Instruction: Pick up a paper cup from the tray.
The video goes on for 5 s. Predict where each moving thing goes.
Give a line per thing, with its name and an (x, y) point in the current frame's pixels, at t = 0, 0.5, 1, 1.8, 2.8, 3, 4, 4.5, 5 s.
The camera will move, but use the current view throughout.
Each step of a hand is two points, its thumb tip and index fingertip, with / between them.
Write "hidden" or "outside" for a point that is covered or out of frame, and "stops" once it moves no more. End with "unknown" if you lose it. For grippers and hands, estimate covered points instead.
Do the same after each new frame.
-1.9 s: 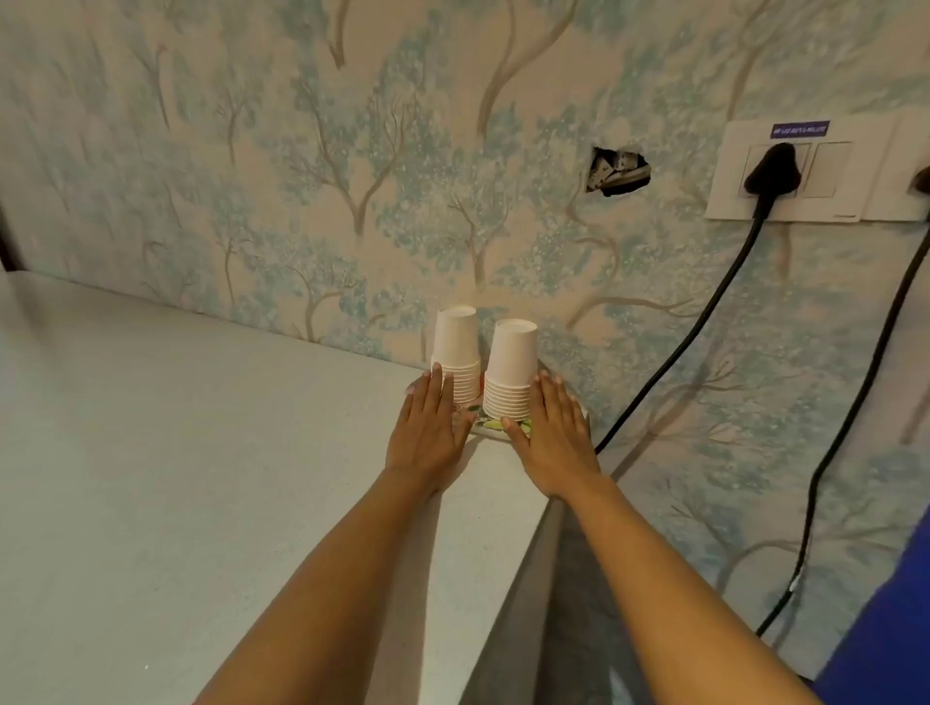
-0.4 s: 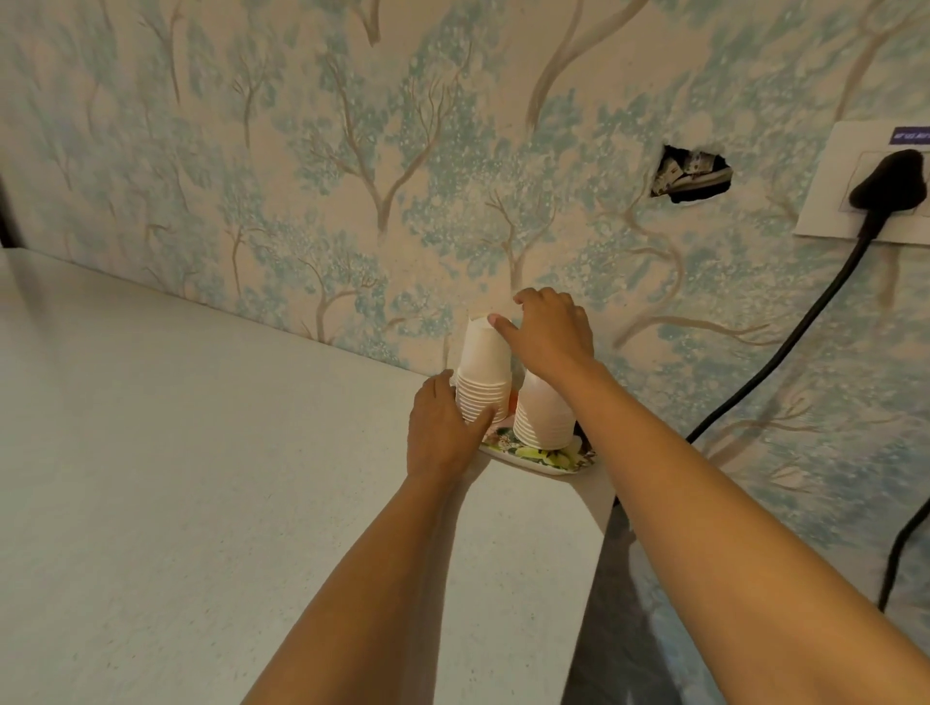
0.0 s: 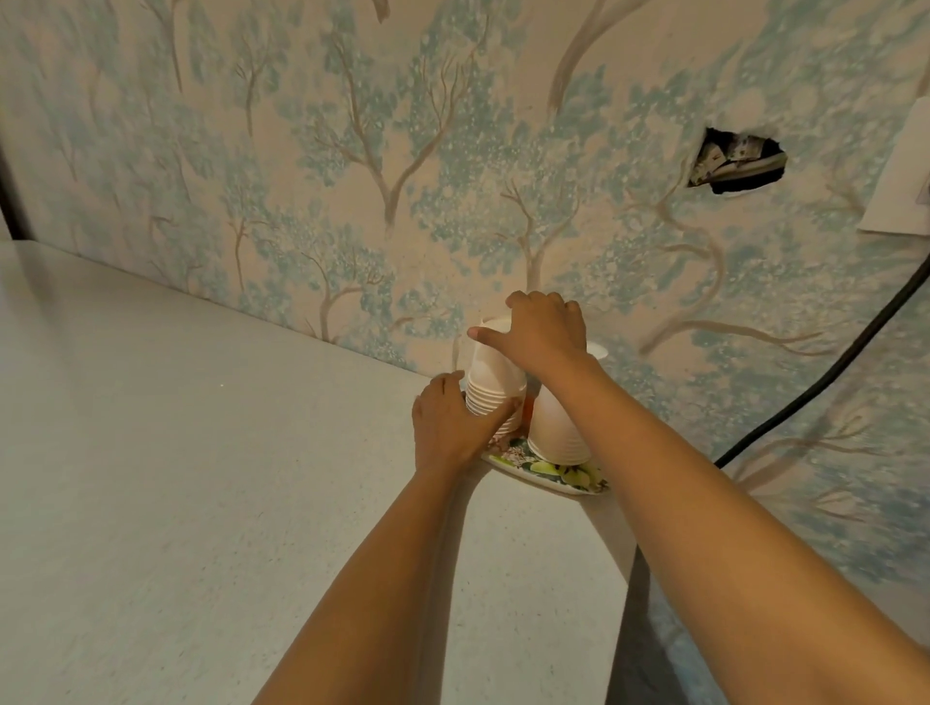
white paper cup: (496, 359) (498, 359) (499, 359) hidden (488, 360) (497, 355) (525, 279) (561, 261) (553, 283)
left hand: (515, 394)/(467, 369) (517, 388)/(478, 370) (517, 389)/(479, 371) (501, 388)/(478, 378) (516, 388)/(485, 372) (519, 389)/(483, 375) (523, 387)/(483, 368) (488, 338)/(468, 322) (512, 283)/(519, 277)
right hand: (469, 326)/(513, 304) (470, 327)/(510, 307) (473, 330)/(511, 309) (478, 376)/(466, 331) (474, 355)/(474, 312) (468, 335)/(488, 298) (518, 258)/(550, 230) (563, 264)/(610, 254) (543, 305)/(600, 272)

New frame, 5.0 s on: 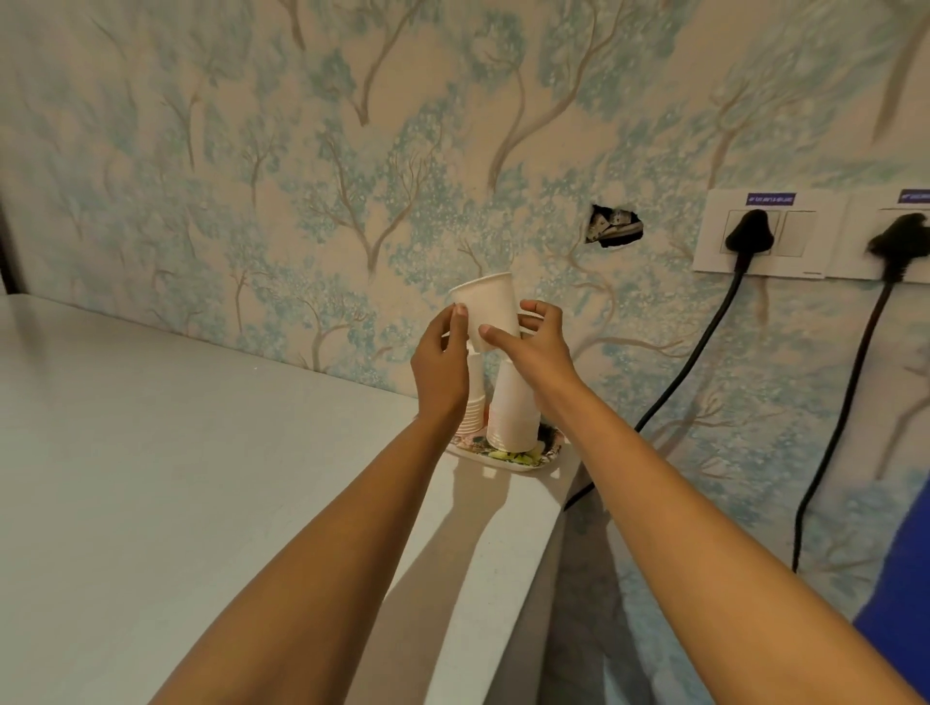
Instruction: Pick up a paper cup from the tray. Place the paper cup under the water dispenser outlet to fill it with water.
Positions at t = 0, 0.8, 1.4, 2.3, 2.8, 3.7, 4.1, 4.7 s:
white paper cup: (488, 311) (516, 401) outside hidden hidden outside outside outside
left hand: (458, 312)/(466, 308) (546, 422)/(484, 370) outside unknown
right hand: (482, 326)/(522, 303) (502, 453)/(552, 394) outside unknown

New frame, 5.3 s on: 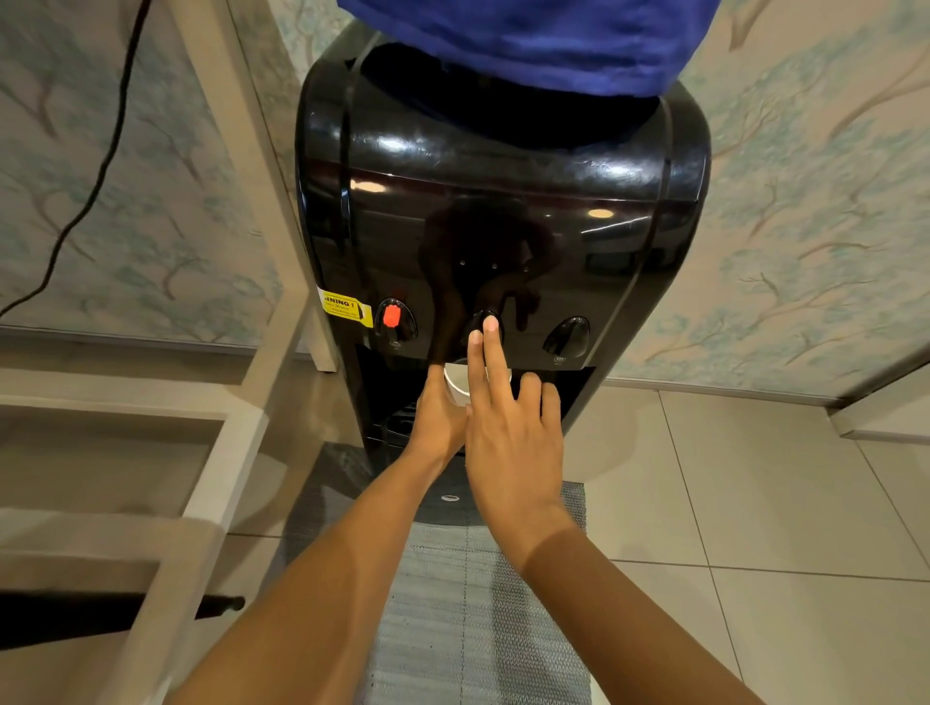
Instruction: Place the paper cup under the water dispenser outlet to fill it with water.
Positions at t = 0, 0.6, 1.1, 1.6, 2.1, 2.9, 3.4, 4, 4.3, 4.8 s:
white paper cup: (459, 384) (459, 384) (460, 385) (460, 386) (462, 386) (461, 386) (461, 390) (470, 404) (461, 413) (433, 411)
left hand: (493, 381)/(469, 371) (498, 390)/(473, 372) (499, 389)/(474, 367) (499, 389)/(475, 368) (502, 393)/(478, 373) (502, 393)/(475, 370) (505, 402)/(473, 369) (499, 431)/(464, 374) (492, 441)/(455, 381) (469, 441)/(423, 375)
right hand: (489, 414)/(485, 335) (490, 391)/(482, 308) (489, 392)/(481, 307) (492, 394)/(482, 308) (495, 395)/(483, 309) (497, 397)/(481, 311) (505, 415)/(480, 327) (501, 442)/(527, 398) (464, 458)/(509, 404) (425, 460)/(452, 385)

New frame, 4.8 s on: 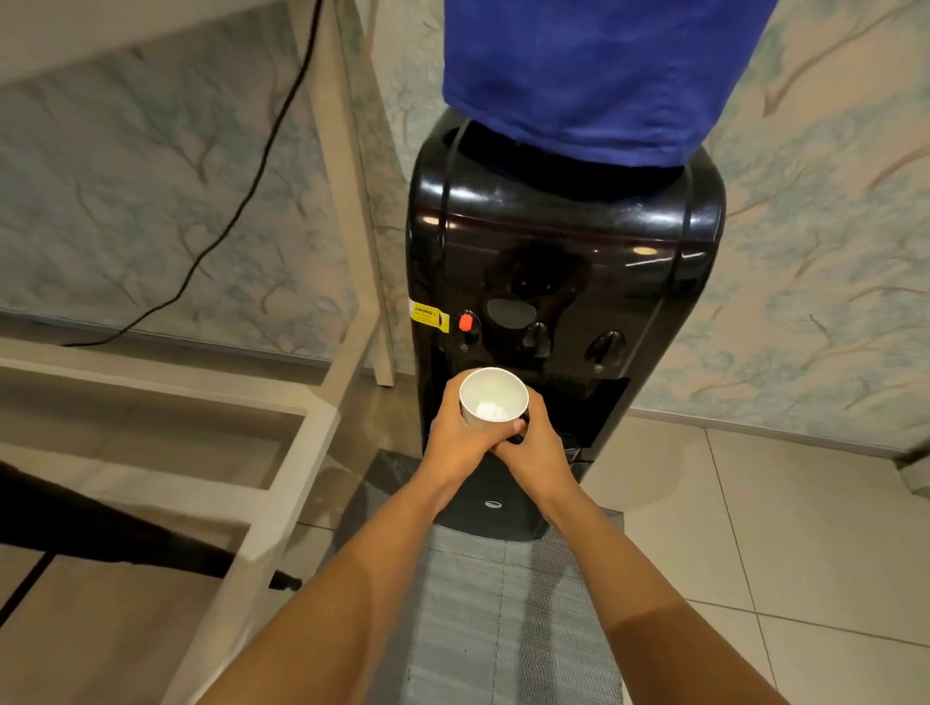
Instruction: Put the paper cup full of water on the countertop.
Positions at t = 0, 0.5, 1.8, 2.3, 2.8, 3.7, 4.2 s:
white paper cup: (493, 400) (440, 330) outside outside outside outside outside
left hand: (521, 425)/(486, 371) (475, 353)/(434, 298) outside outside outside outside outside
right hand: (484, 439)/(508, 382) (438, 377)/(459, 311) outside outside outside outside outside

